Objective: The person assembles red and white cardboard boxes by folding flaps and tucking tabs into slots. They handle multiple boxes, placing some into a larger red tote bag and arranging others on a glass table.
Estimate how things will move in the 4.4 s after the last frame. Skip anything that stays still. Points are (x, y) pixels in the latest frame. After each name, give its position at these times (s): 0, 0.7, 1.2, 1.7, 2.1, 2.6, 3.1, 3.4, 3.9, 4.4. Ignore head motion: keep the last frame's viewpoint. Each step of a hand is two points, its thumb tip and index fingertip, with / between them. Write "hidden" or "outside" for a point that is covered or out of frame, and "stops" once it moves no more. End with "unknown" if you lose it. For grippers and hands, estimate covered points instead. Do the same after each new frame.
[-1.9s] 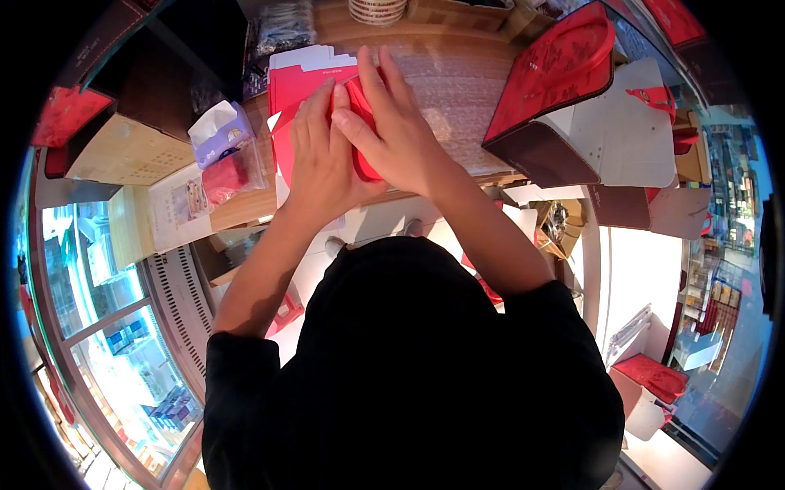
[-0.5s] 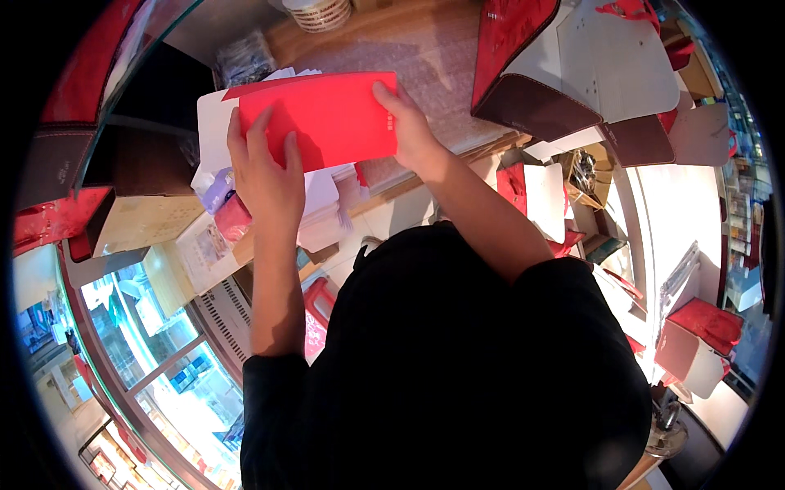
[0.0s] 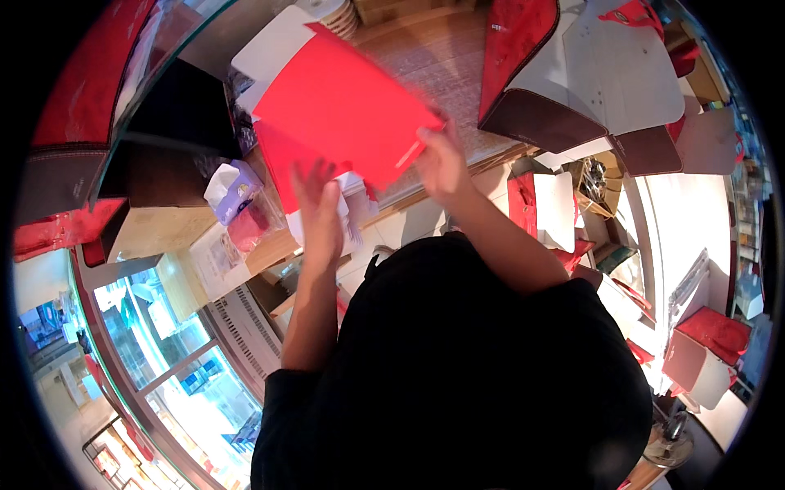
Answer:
red cardboard box with patterned panel: (343, 108) (403, 159) (415, 160) (353, 190) (339, 205) (401, 151) (414, 161) (418, 163) (438, 162) (440, 161)
left hand: (328, 180)/(305, 160) (327, 176)/(337, 139) (354, 176)/(319, 132) (293, 217)/(264, 168) (291, 232)/(263, 163) (363, 177)/(320, 115) (380, 180)/(343, 137) (368, 189)/(337, 141) (404, 170)/(349, 90) (413, 173)/(350, 82)
right hand: (422, 130)/(424, 107) (459, 139)/(454, 80) (449, 173)/(436, 97) (387, 198)/(398, 107) (377, 227)/(372, 101) (445, 171)/(439, 45) (458, 173)/(449, 56) (455, 177)/(438, 61) (469, 179)/(439, 66) (477, 158)/(446, 51)

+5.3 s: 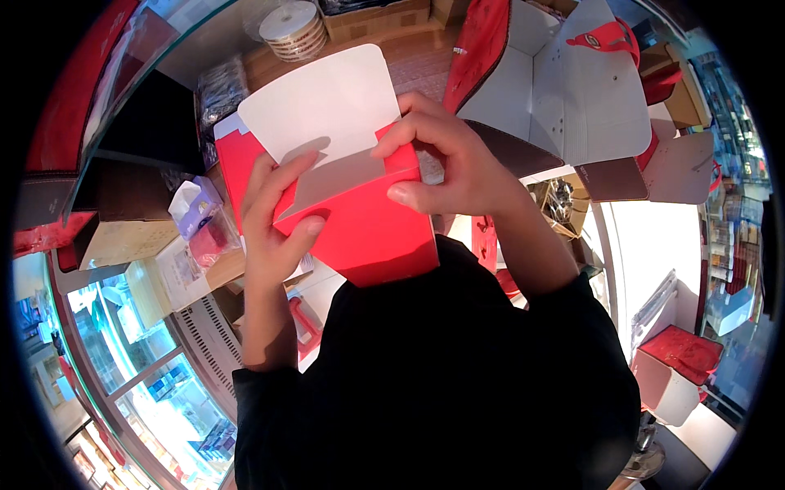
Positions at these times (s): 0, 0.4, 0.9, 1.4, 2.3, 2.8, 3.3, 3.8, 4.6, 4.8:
left hand: (327, 216)/(314, 161) (316, 176)/(323, 165) (327, 162)/(316, 148) (326, 161)/(329, 139) (316, 140)/(331, 133) (318, 141)/(329, 129) (310, 145)/(333, 137) (308, 143)/(331, 138) (327, 170)/(331, 147) (327, 174)/(330, 151)
right hand: (399, 195)/(382, 157) (382, 176)/(393, 157) (386, 148)/(382, 126) (379, 150)/(369, 137) (347, 128)/(350, 130) (356, 129)/(343, 125) (366, 133)/(340, 130) (367, 162)/(345, 131) (370, 164)/(354, 131) (368, 170)/(355, 142)

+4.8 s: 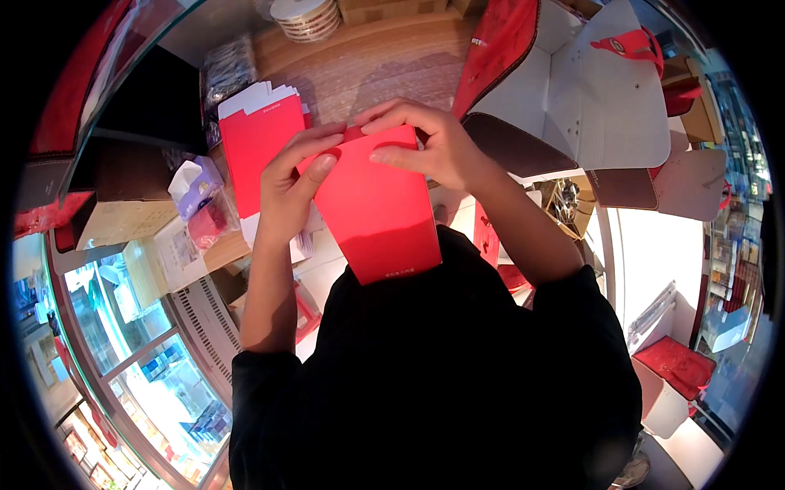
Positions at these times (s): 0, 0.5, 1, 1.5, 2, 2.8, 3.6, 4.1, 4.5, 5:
red cardboard box with patterned panel: (378, 202) (347, 149) (496, 142) (602, 183) (578, 138) (635, 93) (546, 54) (519, 28) (523, 50) (517, 56)
left hand: (334, 160)/(339, 136) (308, 192)/(273, 118) (465, 241)/(450, 121) (576, 275)/(628, 305) (562, 208)/(550, 88) (595, 176)/(611, 76) (499, 52)/(494, 5) (489, 51)/(479, 5) (478, 52)/(467, 7) (477, 55)/(467, 9)
right hand: (377, 158)/(366, 128) (395, 165)/(399, 45) (537, 213)/(594, 92) (721, 296)/(678, 174) (612, 225)/(650, 163) (602, 116)/(677, 101) (535, 11)/(556, 10) (517, 34)/(539, 26) (517, 55)/(526, 40) (489, 55)/(490, 19)

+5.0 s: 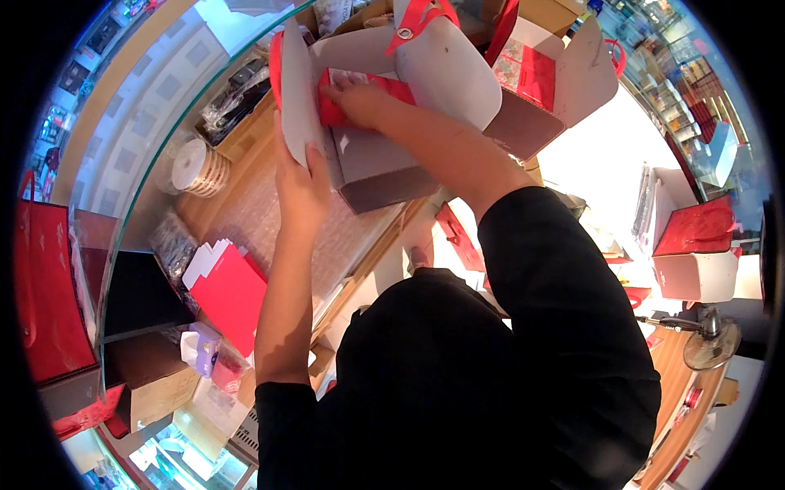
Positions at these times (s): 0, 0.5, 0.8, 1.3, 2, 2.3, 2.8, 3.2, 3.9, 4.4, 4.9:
red cardboard box with patterned panel: (368, 97) (370, 114) (369, 114) (363, 117) (363, 92) (357, 89) (347, 100) stops
red cardboard box with white flaps: (229, 295) (229, 295) (229, 295) (229, 295) (229, 295) (229, 295) (229, 295) (238, 295) (239, 286) (281, 273) (275, 299)
large red tote bag with grey lining: (378, 120) (374, 119) (392, 103) (375, 110) (378, 111) stops
left hand: (310, 148)/(279, 117) (306, 149)/(292, 135) (377, 187)/(373, 156) (406, 197)/(404, 169) (408, 198)/(410, 176) (406, 199)/(406, 170) (250, 341)/(228, 337) (257, 334)/(236, 332) (215, 298)/(177, 286) (264, 281)/(248, 280) (277, 284)/(259, 277)
right hand: (344, 117)/(323, 88) (337, 131)/(323, 108) (347, 139)/(334, 108) (351, 135)/(336, 102) (351, 94)/(344, 78) (348, 93)/(341, 77) (340, 162)/(344, 147) (274, 285)/(280, 280) (316, 270)/(307, 260) (328, 259)/(307, 220) (298, 282)/(263, 249)

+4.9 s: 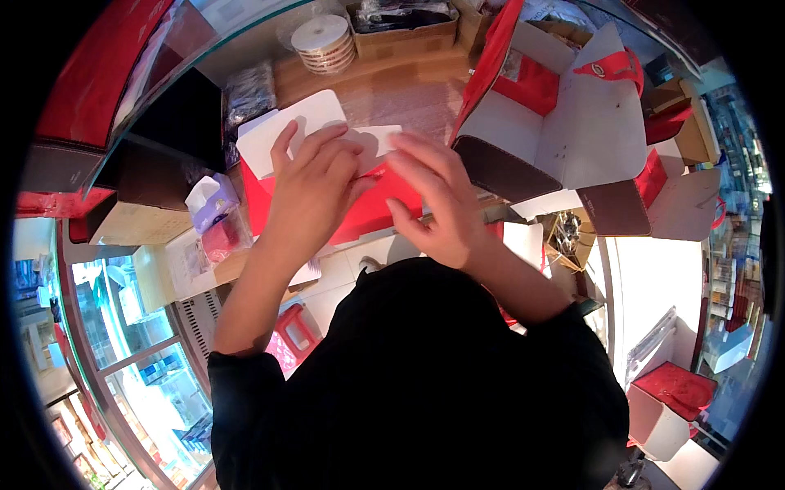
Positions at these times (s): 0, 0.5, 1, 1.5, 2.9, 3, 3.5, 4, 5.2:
red cardboard box with white flaps: (362, 196) (338, 165) (353, 246) (363, 231) (357, 203) (359, 209) (367, 227) (376, 219) (369, 202)
left hand: (366, 183)/(358, 165) (305, 162)/(278, 126) (347, 207)/(334, 171) (369, 248)/(344, 177) (352, 224)/(266, 155) (355, 230)/(280, 158) (356, 249)/(313, 190) (335, 215)/(315, 184) (329, 171)/(318, 134)
right hand: (393, 196)/(398, 141) (392, 171)/(394, 161) (387, 219)/(380, 215) (394, 232)/(378, 225) (386, 218)/(406, 105) (393, 233)/(407, 117) (406, 236)/(395, 150) (401, 201)/(397, 165) (389, 147)/(374, 129)

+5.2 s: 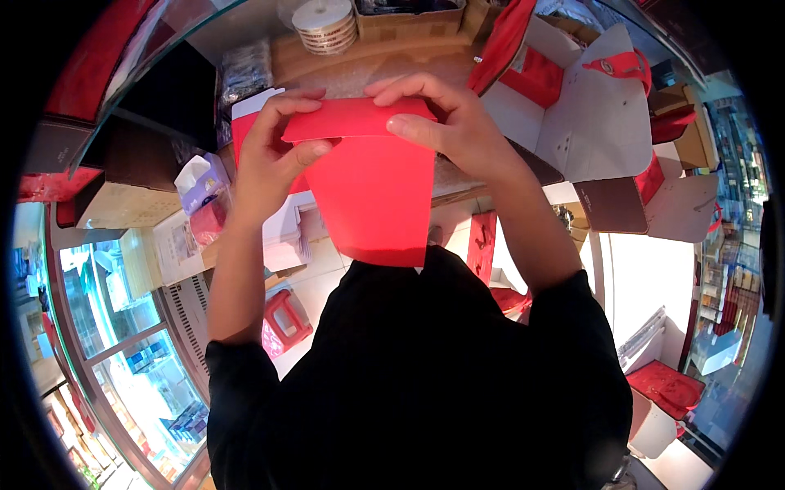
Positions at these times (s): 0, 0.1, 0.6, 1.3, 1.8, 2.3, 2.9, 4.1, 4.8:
red cardboard box with white flaps: (372, 181) (373, 178) (373, 176) (374, 178) (386, 184) (380, 178) (370, 187) (372, 197) (381, 188)
left hand: (332, 147)/(321, 108) (330, 144)/(323, 103) (343, 140)/(335, 105) (316, 94)/(326, 93) (348, 145)/(362, 112) (323, 134)/(341, 106) (299, 155)/(329, 116) (368, 135)/(383, 107) (377, 126)/(390, 95)
right hand: (396, 125)/(381, 105) (398, 124)/(380, 103) (384, 145)/(363, 113) (385, 102)/(366, 90) (408, 131)/(386, 109) (403, 170)/(414, 82) (379, 170)/(398, 75) (378, 174)/(371, 101) (385, 162)/(391, 81)

